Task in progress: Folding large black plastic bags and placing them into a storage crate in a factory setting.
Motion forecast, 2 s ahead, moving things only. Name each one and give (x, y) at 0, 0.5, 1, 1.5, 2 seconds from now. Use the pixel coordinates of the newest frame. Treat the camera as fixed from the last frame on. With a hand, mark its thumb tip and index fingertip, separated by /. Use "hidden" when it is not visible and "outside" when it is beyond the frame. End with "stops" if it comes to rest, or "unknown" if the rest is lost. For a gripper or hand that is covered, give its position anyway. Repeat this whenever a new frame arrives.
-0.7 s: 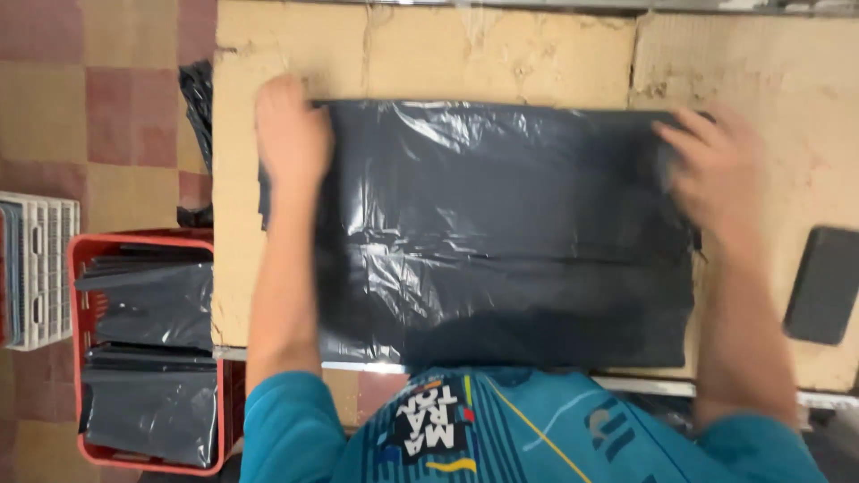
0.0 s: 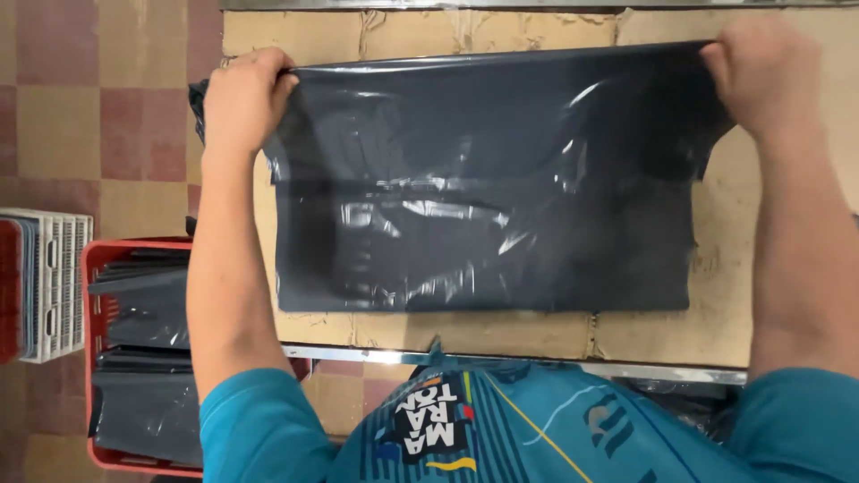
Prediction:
large black plastic bag: (486, 181) (489, 248) (486, 240) (494, 232) (489, 238)
left hand: (290, 82)/(285, 79) (321, 307)/(332, 288) (408, 270)/(397, 240) (424, 238)/(395, 186) (360, 298)/(367, 282)
right hand: (707, 49)/(732, 62) (670, 300)/(632, 282) (566, 269)/(568, 236) (570, 225)/(604, 185) (483, 282)/(486, 245)

